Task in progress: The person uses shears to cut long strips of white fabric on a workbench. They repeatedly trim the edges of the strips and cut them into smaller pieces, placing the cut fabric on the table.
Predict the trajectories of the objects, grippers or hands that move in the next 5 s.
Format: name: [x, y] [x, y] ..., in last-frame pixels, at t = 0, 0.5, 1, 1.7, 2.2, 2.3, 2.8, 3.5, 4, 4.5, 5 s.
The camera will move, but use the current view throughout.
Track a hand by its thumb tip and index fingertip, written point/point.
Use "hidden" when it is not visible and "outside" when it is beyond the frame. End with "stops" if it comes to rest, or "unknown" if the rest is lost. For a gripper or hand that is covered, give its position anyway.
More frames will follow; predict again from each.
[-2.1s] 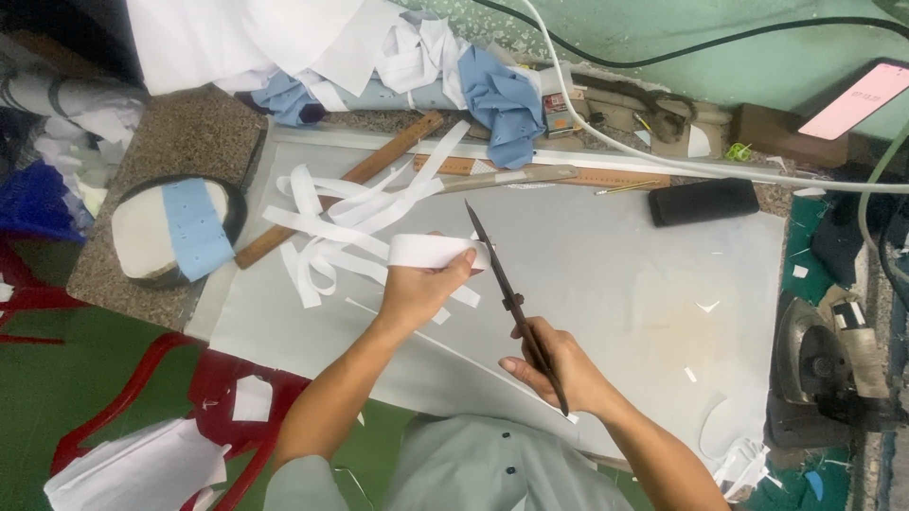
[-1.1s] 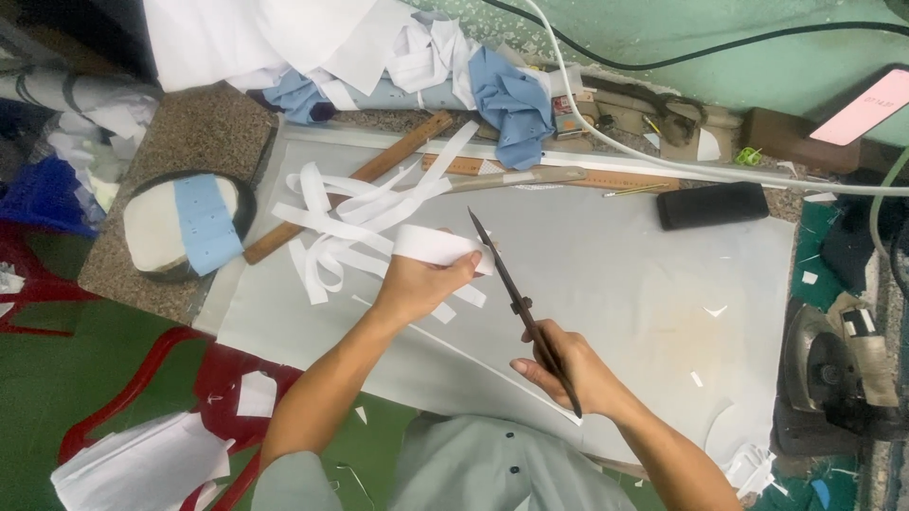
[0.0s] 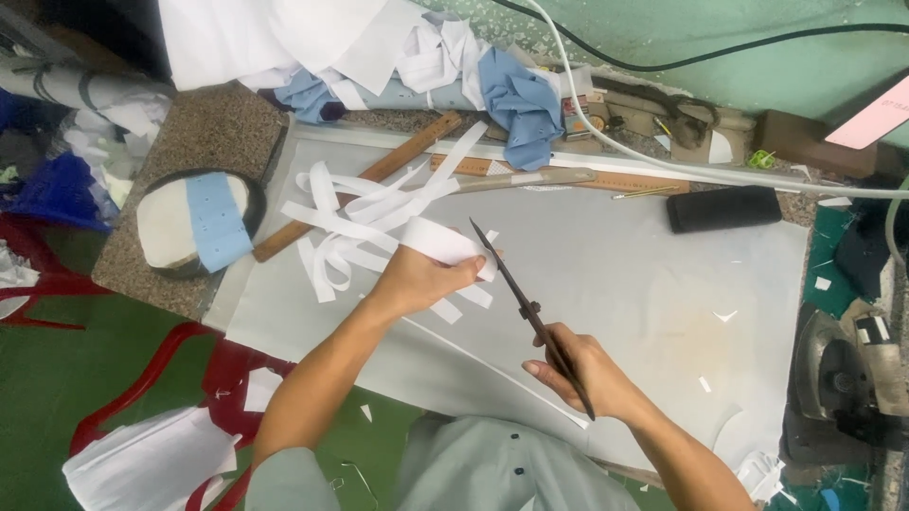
large dark tailor's shears: [531, 312] [532, 315] [533, 319] [532, 319] [537, 288] [534, 260] [542, 261] [555, 255] [509, 280] [489, 333] [493, 333]
folded white fabric strip: [445, 244] [445, 242] [447, 242] [446, 241] [453, 244] [463, 257] [464, 286] [507, 298] [478, 330] [452, 264] [453, 262]
left hand: [477, 270]/[470, 271] [478, 262]/[489, 268] [476, 267]/[468, 279] [474, 269]/[472, 275] [483, 264]/[485, 262] [494, 269]/[495, 273] [437, 262]/[445, 256] [501, 329]/[498, 275] [469, 318]/[465, 324] [431, 251]/[437, 265] [434, 249]/[438, 258]
right hand: [531, 370]/[536, 354] [531, 369]/[540, 354] [535, 371]/[543, 357] [536, 371]/[544, 360] [546, 323]/[534, 335] [537, 268]/[522, 288] [507, 296]/[522, 283] [521, 305]/[532, 289] [509, 360]/[494, 317] [509, 419]/[478, 366] [504, 405]/[485, 366]

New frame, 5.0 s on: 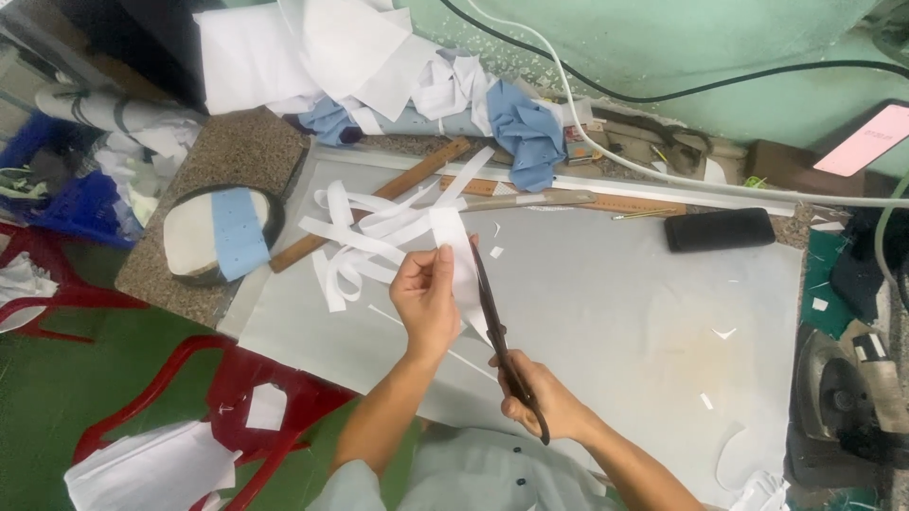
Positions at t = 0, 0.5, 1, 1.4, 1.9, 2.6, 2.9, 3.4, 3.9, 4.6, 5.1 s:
large dark tailor's shears: [497, 335] [497, 327] [499, 327] [498, 326] [501, 326] [503, 317] stops
folded white fabric strip: [460, 265] [464, 265] [465, 265] [463, 265] [464, 265] [478, 276] stops
left hand: [443, 252]/[446, 261] [449, 257]/[451, 266] [449, 256]/[452, 268] [448, 257]/[450, 267] [448, 255]/[451, 269] [468, 265]/[468, 275] stops
right hand: [506, 402]/[489, 369] [493, 397]/[490, 361] [496, 388]/[495, 367] [498, 387]/[497, 366] [499, 384]/[500, 366] [500, 389]/[492, 352] [497, 385]/[495, 354] [498, 381]/[500, 357] [498, 385]/[497, 354] [499, 381]/[502, 359] [499, 376]/[504, 357]

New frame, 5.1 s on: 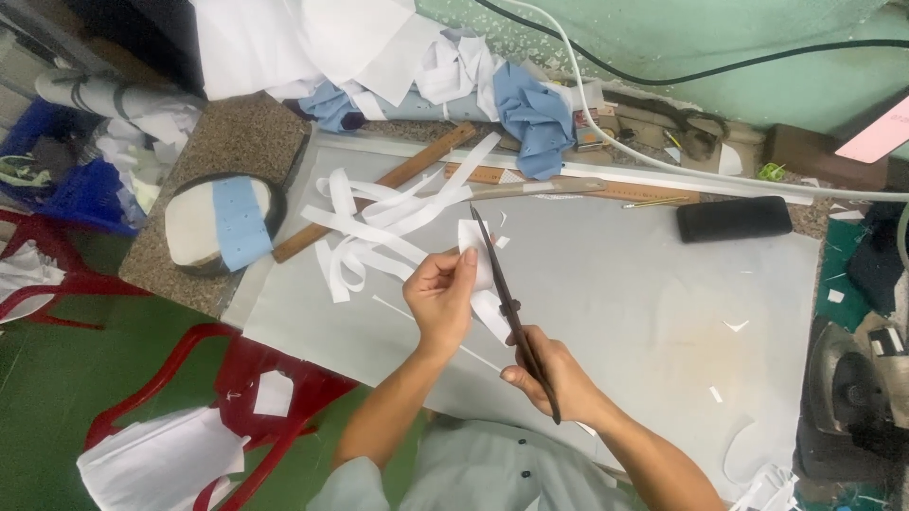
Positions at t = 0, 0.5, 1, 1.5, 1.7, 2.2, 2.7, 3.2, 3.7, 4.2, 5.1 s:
left hand: [469, 256]/[469, 267] [483, 258]/[484, 274] [487, 261]/[485, 277] [489, 261]/[487, 275] [487, 261]/[488, 275] [486, 261]/[484, 278] [489, 262]/[483, 264] stops
right hand: [505, 372]/[510, 352] [496, 378]/[497, 327] [493, 374]/[498, 329] [499, 368]/[505, 338] [498, 365]/[506, 340] [503, 362]/[510, 342] [507, 365]/[513, 343] [509, 364]/[514, 343] [512, 362]/[517, 342] [515, 363]/[519, 343] [520, 365]/[524, 347]

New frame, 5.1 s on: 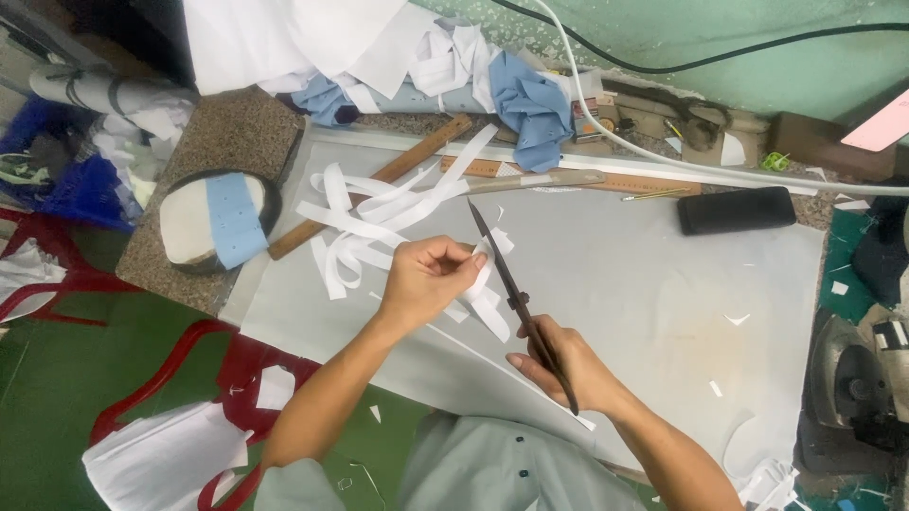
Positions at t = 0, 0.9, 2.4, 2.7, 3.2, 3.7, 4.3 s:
large dark tailor's shears: [518, 302] [522, 305] [547, 286] [576, 276] [651, 240] [547, 298] [319, 226]
folded white fabric strip: [480, 280] [478, 279] [455, 273] [507, 322] [555, 328] [537, 340] [426, 331]
long thin white fabric offcut: [481, 356] [481, 356] [481, 356] [481, 356] [479, 356] [338, 461] hidden
left hand: [478, 262]/[475, 264] [478, 266]/[477, 263] [462, 247]/[459, 252] [518, 311]/[518, 291] [542, 362]/[531, 330] [478, 426]/[430, 365] [533, 374]/[558, 368]
right hand: [516, 363]/[521, 345] [521, 364]/[523, 348] [535, 349]/[538, 334] [536, 353]/[554, 314] [592, 306]/[620, 278] [542, 373]/[549, 342] [340, 277]/[346, 249]

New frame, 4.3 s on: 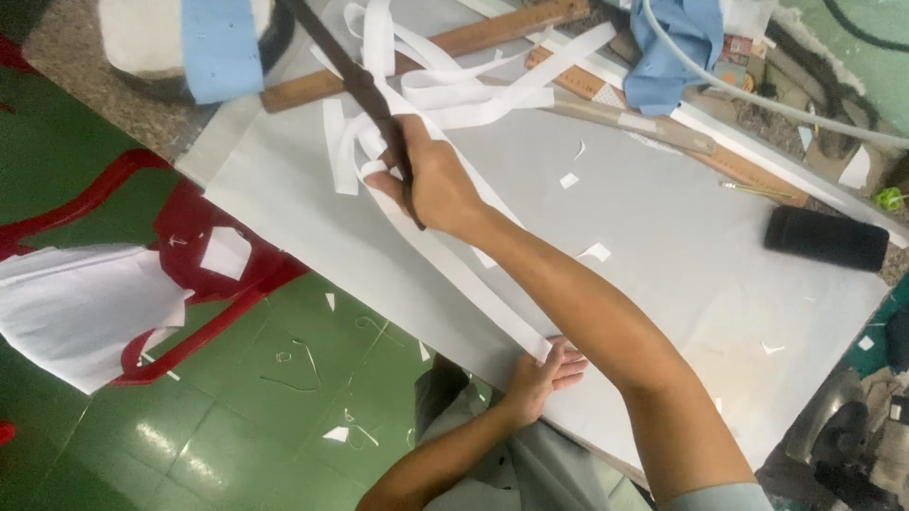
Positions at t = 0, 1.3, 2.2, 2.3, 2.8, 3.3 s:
large dark tailor's shears: [362, 88] [576, 290] [616, 425] [607, 417] [590, 399] [591, 401]
folded white fabric strip: [452, 265] [485, 292] stops
left hand: [556, 347]/[572, 338] [542, 375]/[531, 328] [547, 384]/[534, 331] stops
right hand: [374, 173]/[391, 135] [571, 339]/[589, 325] [643, 476]/[635, 451] [631, 465]/[622, 449] [604, 449]/[599, 442] [607, 454]/[603, 453]

